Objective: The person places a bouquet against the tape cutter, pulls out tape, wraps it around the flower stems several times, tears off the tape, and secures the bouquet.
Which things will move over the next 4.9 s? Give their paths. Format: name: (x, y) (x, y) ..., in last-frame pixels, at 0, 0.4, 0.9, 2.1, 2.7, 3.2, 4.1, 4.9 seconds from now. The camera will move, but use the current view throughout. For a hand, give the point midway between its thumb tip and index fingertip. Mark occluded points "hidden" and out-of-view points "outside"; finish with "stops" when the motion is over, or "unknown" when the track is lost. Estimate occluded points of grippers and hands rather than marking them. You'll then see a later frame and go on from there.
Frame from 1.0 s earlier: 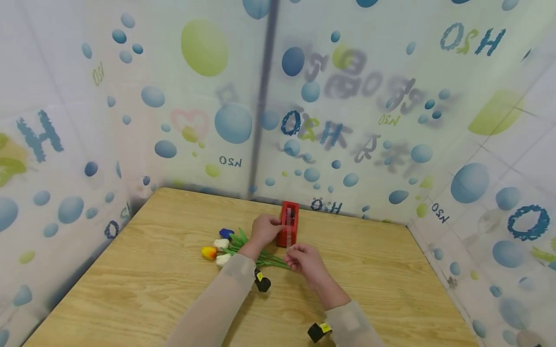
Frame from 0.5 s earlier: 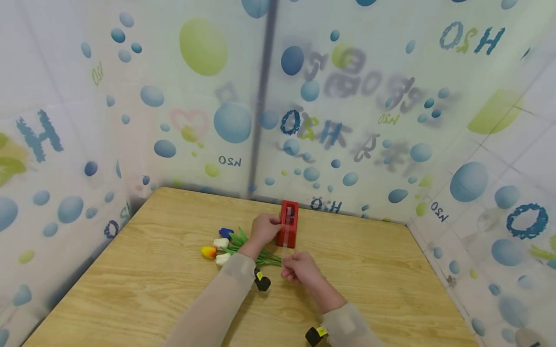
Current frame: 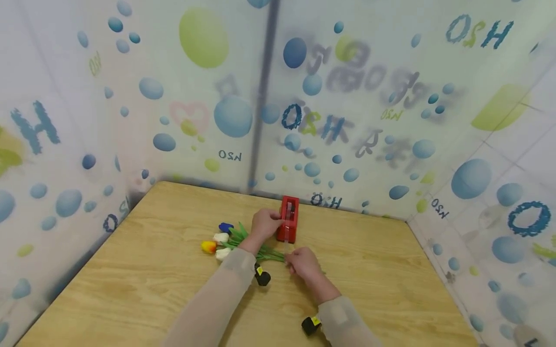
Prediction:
bouquet of artificial tulips: (238, 245) (238, 245) (238, 245) (238, 245) (238, 245) (236, 236) (253, 224) (256, 217)
left hand: (279, 219) (279, 219) (278, 219) (270, 255) (269, 255) (269, 250) (282, 258) (277, 226)
right hand: (281, 260) (282, 261) (282, 262) (291, 260) (291, 261) (288, 261) (291, 246) (289, 243)

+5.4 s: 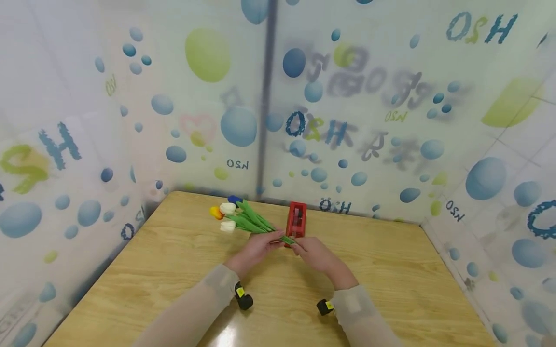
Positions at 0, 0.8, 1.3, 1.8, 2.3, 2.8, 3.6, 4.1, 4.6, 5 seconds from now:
right hand: (289, 250) (291, 255) (292, 252) (293, 249) (289, 253) (292, 251) (293, 247) (298, 251) stops

